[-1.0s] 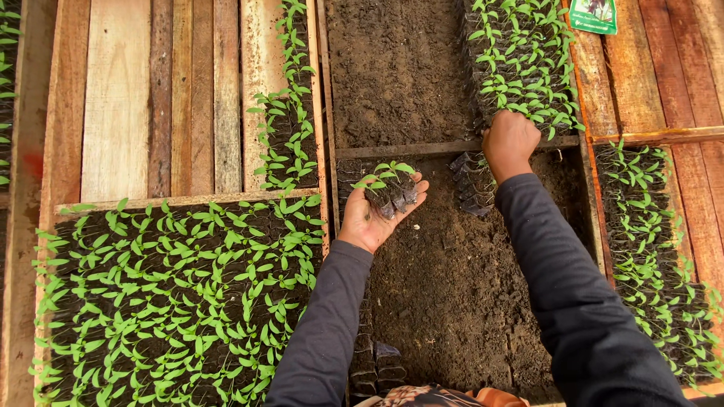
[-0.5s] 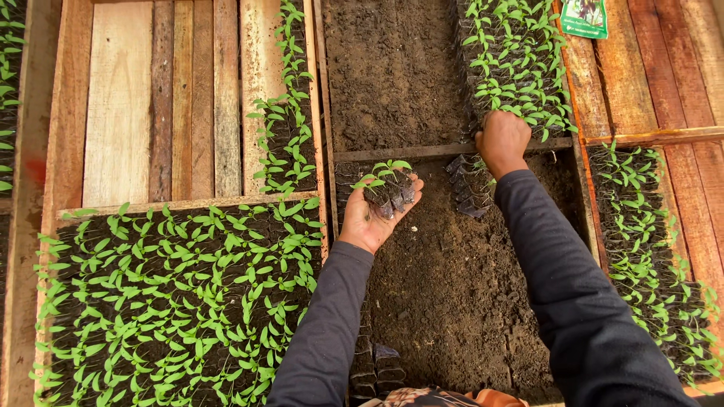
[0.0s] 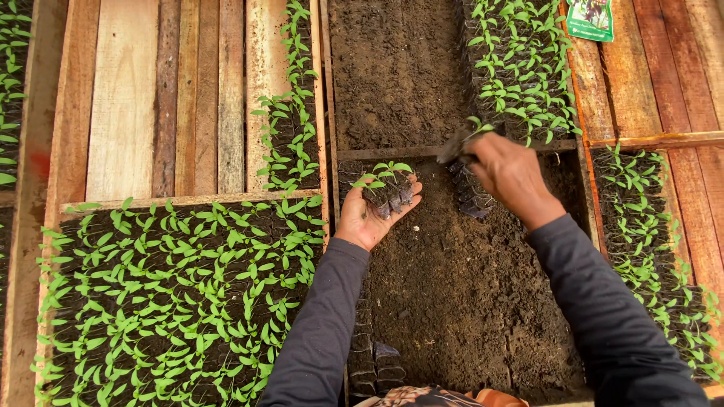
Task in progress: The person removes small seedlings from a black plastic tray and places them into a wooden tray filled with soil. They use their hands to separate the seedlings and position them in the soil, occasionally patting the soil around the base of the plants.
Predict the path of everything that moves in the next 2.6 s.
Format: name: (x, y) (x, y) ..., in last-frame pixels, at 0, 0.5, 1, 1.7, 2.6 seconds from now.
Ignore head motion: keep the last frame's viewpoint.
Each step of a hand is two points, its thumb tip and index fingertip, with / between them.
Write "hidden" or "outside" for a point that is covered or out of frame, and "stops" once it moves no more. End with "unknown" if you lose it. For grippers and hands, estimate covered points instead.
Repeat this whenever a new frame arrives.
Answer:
bunch of seedlings in small black bags: (388, 192) (393, 206) (389, 212) (393, 203) (392, 198)
seedling in small black bag: (455, 145) (415, 196) (421, 200) (420, 187) (417, 178)
left hand: (378, 177)/(399, 171) (388, 186)/(410, 179) (387, 190)/(411, 186) (386, 182)/(410, 176) (383, 180)/(400, 176)
right hand: (474, 156)/(472, 157) (439, 203)/(439, 206) (440, 209)/(442, 212) (487, 135)/(485, 132) (504, 128)/(510, 126)

